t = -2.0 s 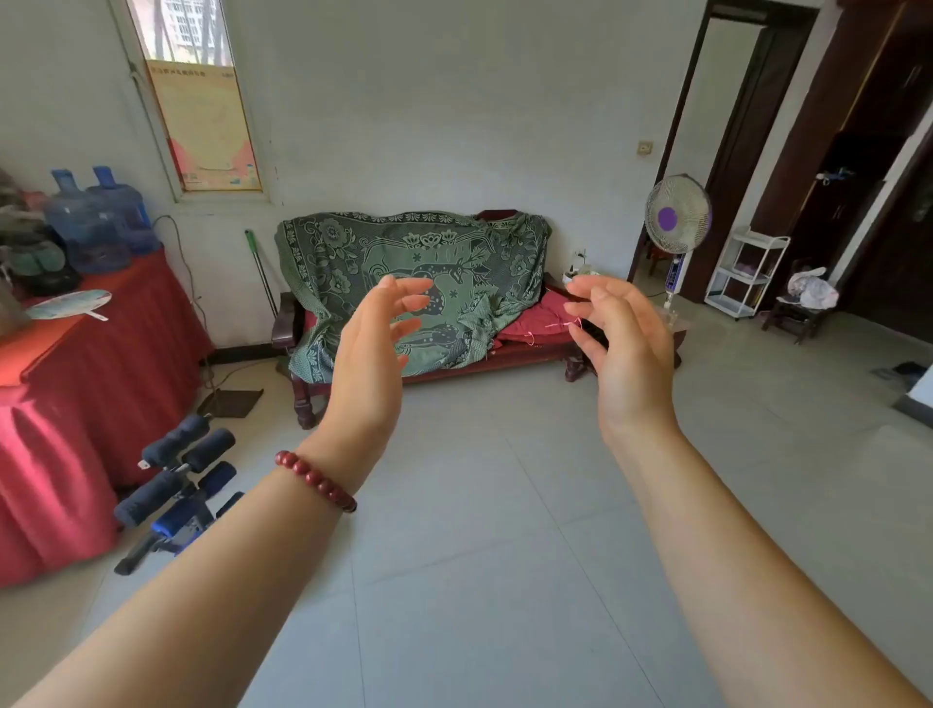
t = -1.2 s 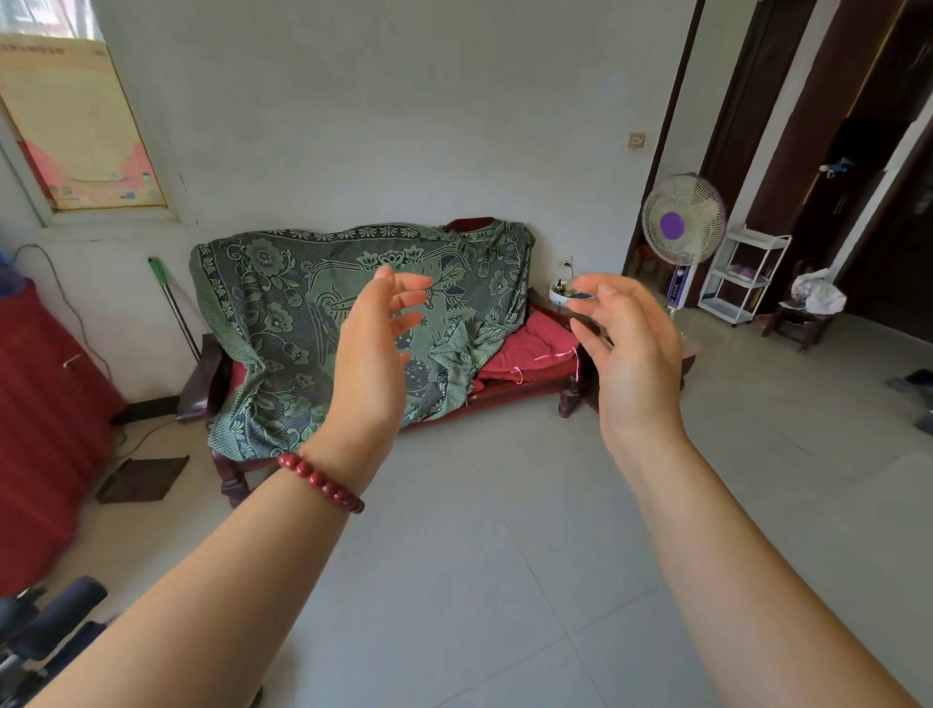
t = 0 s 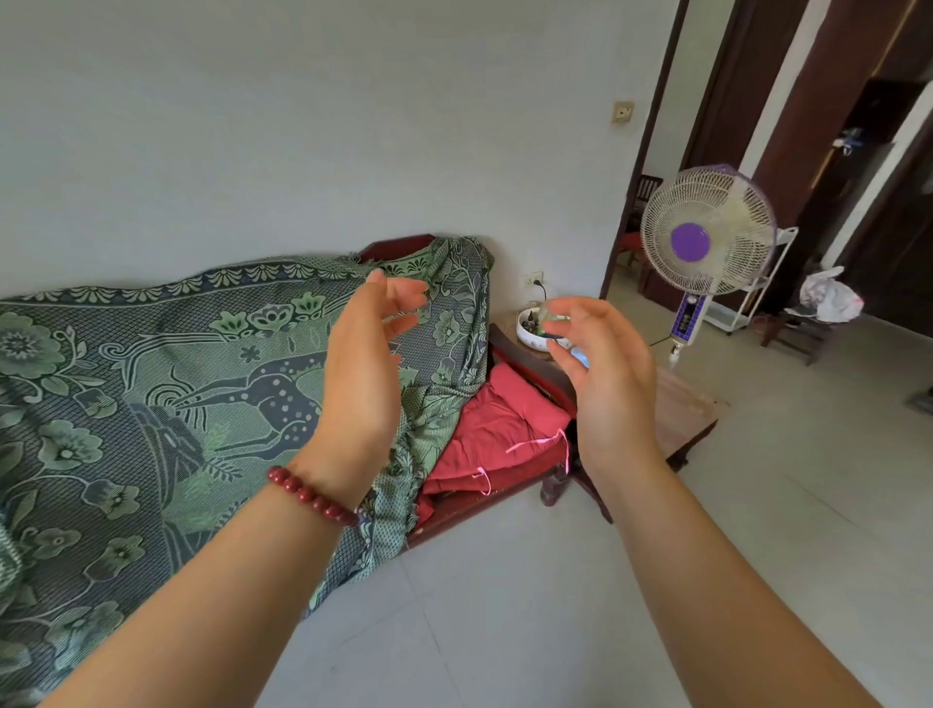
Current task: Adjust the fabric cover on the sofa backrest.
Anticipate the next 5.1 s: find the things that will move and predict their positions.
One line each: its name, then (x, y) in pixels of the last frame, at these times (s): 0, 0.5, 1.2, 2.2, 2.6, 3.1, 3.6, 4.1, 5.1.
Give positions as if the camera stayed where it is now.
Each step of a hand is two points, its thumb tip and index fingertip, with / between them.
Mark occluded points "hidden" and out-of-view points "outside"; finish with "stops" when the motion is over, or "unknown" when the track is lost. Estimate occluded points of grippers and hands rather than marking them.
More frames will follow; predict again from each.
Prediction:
green patterned fabric sofa cover: (219, 416) (219, 416) (219, 416) (219, 416) (219, 416) (219, 416) (303, 406) (300, 407) (365, 379)
left hand: (376, 277)/(431, 299) (435, 199)/(469, 206) (418, 160)/(438, 165) (410, 203)/(418, 201) (400, 219)/(404, 220) (383, 254)/(378, 250) (383, 274)/(374, 282) (373, 256)/(371, 264) (359, 222)/(362, 233)
right hand: (568, 314)/(547, 312) (538, 206)/(530, 203) (478, 168)/(472, 165) (445, 197)/(443, 197) (429, 220)/(428, 222) (415, 242)/(414, 240) (422, 263)/(432, 260) (416, 265)/(438, 275) (405, 219)/(406, 221)

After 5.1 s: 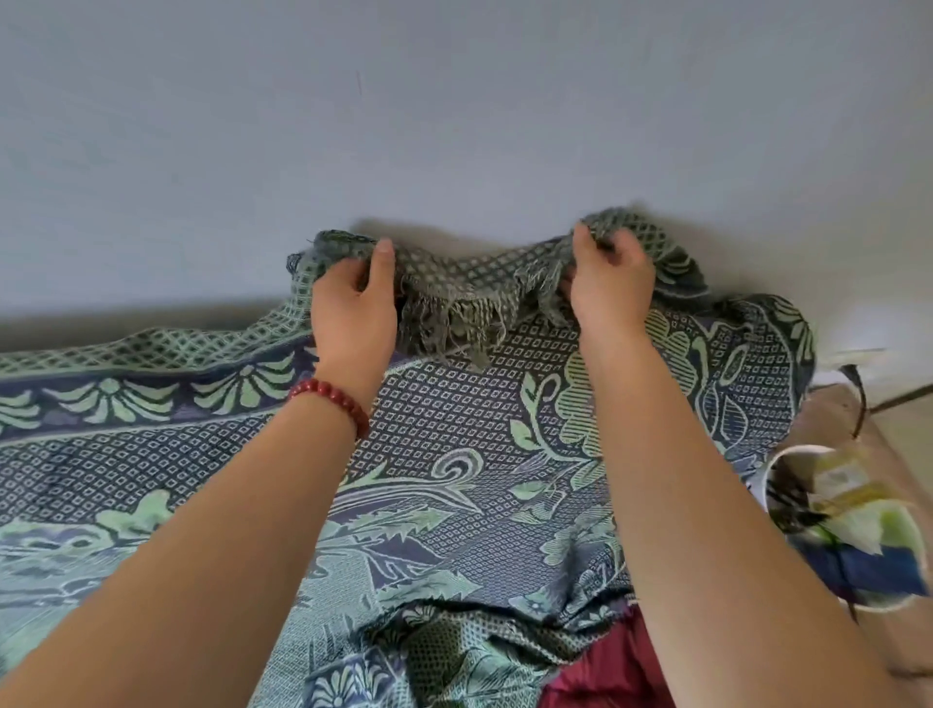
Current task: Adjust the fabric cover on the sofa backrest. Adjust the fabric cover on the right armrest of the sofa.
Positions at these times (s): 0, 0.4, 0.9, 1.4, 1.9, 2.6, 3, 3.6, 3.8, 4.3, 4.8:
green patterned fabric sofa cover: (386, 489) (391, 501) (386, 501) (374, 497) (384, 495) (263, 493) stops
left hand: (387, 234)/(385, 289) (464, 316)/(385, 278) (436, 344)/(412, 290) (396, 340)/(395, 334) (401, 320)/(423, 319) (479, 341)/(479, 330) (516, 489)/(508, 464) outside unknown
right hand: (580, 228)/(584, 247) (510, 283)/(527, 292) (496, 328)/(514, 293) (525, 319)/(522, 306) (508, 283)/(536, 339) (541, 341)/(542, 324) (612, 470)/(607, 431) outside outside outside outside

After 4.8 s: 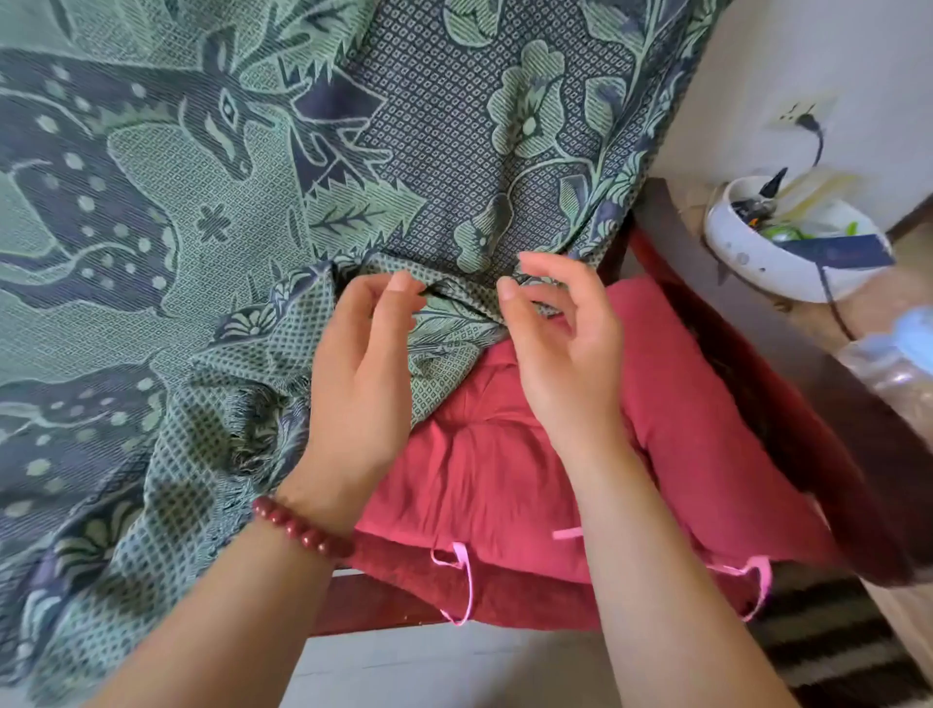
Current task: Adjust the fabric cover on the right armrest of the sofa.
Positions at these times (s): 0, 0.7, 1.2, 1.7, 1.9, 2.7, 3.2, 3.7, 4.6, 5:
green patterned fabric sofa cover: (248, 248) (248, 248) (224, 266) (213, 284) (197, 293) (237, 279) (238, 262) (221, 266) (264, 276) (292, 280)
left hand: (402, 270)/(432, 283) (365, 419)/(355, 378) (298, 443)/(235, 384) (297, 433)/(306, 413) (303, 438)/(311, 424) (367, 480)/(375, 466) (384, 522)/(390, 465) (404, 528)/(412, 509) (531, 555)/(536, 536) (524, 565)/(528, 490)
right hand: (507, 279)/(522, 257) (405, 395)/(403, 392) (357, 407)/(389, 375) (321, 369)/(364, 340) (291, 360)/(362, 323) (500, 329)/(515, 315) (536, 407)/(534, 393) (436, 411)/(475, 420) (613, 443)/(626, 454) (532, 404)/(563, 392)

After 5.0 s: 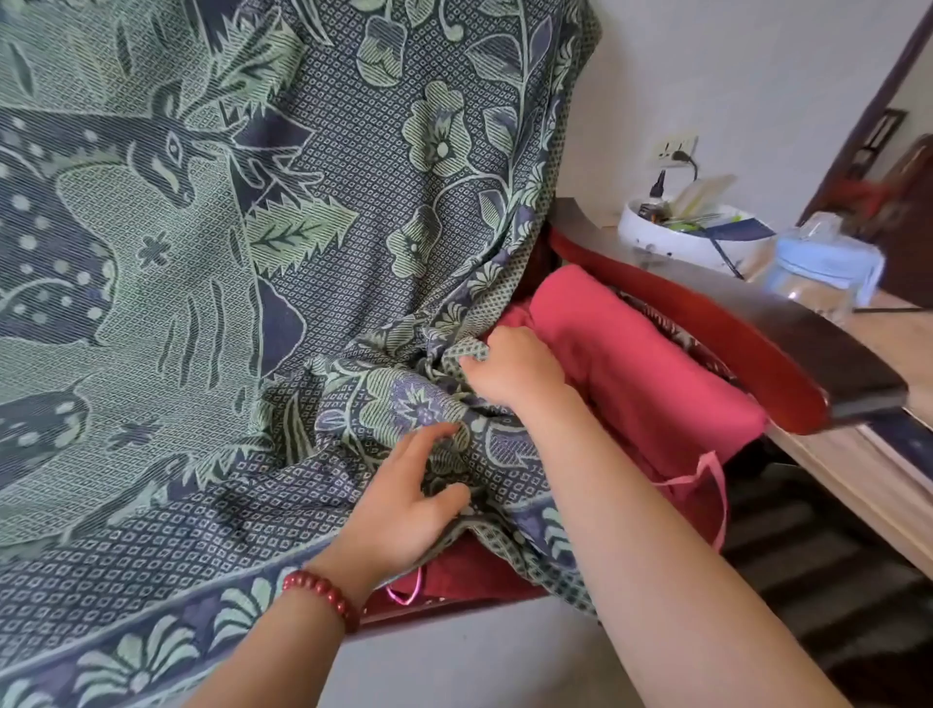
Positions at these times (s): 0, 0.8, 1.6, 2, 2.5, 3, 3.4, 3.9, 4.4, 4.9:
green patterned fabric sofa cover: (241, 328) (260, 360) (259, 372) (281, 366) (290, 370) (312, 366) (320, 361) (368, 362) (379, 341) (420, 334)
left hand: (464, 494)/(465, 426) (554, 618)/(547, 605) (430, 472)/(418, 463) (517, 524)/(503, 532) (527, 502)/(504, 496) (569, 511)/(553, 477) (589, 523)/(563, 494) (692, 560)/(681, 537) (668, 541)/(650, 519) (775, 553)/(762, 554)
right hand: (462, 353)/(495, 348) (627, 358)/(620, 338) (568, 371)/(560, 365) (643, 323)/(655, 299) (566, 342)/(556, 318) (628, 371)/(617, 359) (617, 364)/(608, 363) (749, 335)/(741, 328) (681, 380)/(676, 353) (727, 395)/(712, 365)

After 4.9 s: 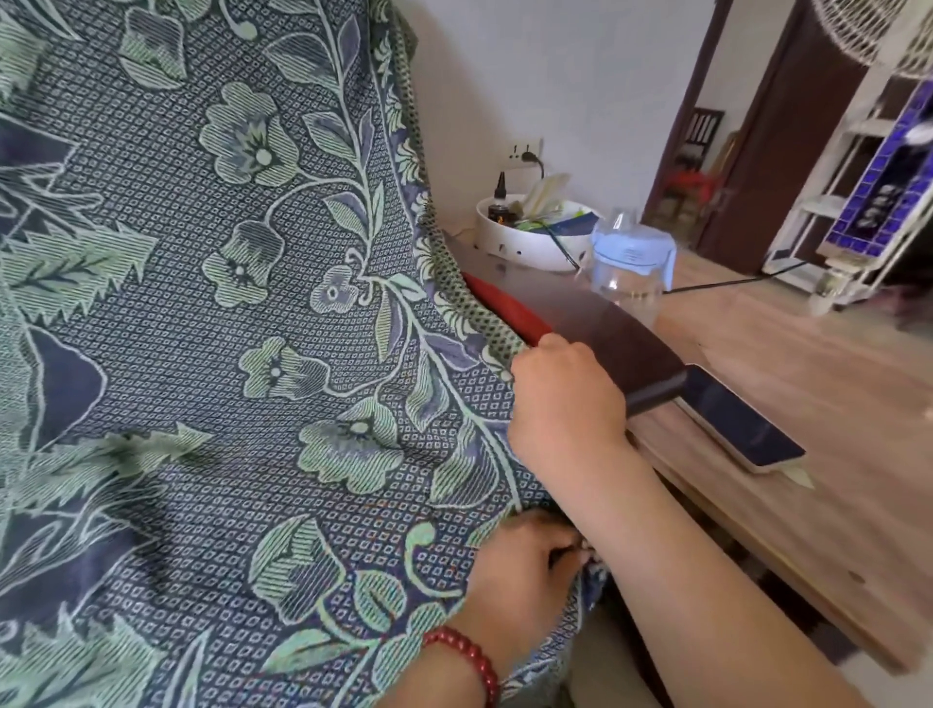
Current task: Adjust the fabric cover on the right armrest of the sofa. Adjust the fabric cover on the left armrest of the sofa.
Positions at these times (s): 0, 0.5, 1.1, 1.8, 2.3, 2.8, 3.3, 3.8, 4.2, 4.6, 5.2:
green patterned fabric sofa cover: (233, 372) (211, 375) (209, 391) outside stops
left hand: (586, 554)/(589, 550) (448, 504)/(457, 480) (409, 476)/(408, 452) (119, 399)/(155, 405) unknown
right hand: (531, 399)/(520, 368) (472, 387)/(469, 328) (403, 401)/(404, 357) (200, 398)/(212, 354) unknown

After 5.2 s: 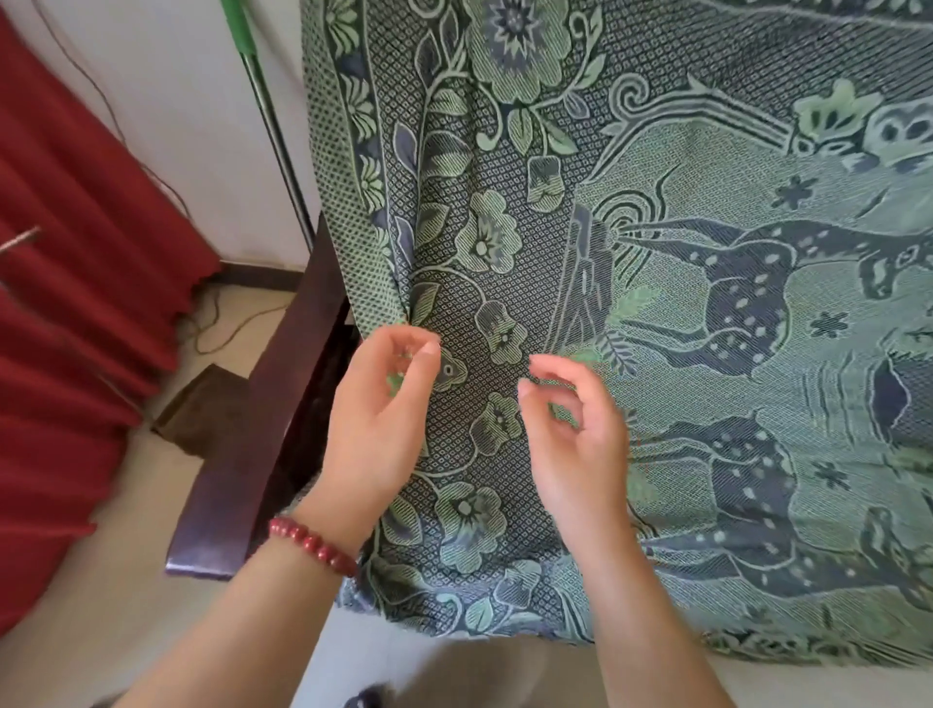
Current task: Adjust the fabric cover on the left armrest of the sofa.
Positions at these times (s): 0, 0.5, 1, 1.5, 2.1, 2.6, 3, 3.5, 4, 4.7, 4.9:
green patterned fabric sofa cover: (671, 365) (671, 365) (508, 466) (485, 464) (478, 441) (477, 439) (483, 434) (476, 445) (481, 439) (496, 417) (501, 414)
left hand: (435, 342)/(443, 347) (411, 452)/(397, 418) (394, 439)/(388, 408) (346, 430)/(358, 401) (376, 436)/(376, 403) (388, 422)/(357, 387) (391, 408)/(357, 378) (389, 417)/(351, 402) (383, 408)/(354, 388) (396, 379)/(386, 376) (404, 388)/(391, 365)
right hand: (519, 385)/(527, 361) (433, 434)/(435, 422) (407, 433)/(414, 413) (369, 420)/(364, 416) (407, 420)/(388, 399) (416, 413)/(404, 392) (396, 412)/(392, 390) (376, 407)/(368, 385) (433, 407)/(435, 385) stops

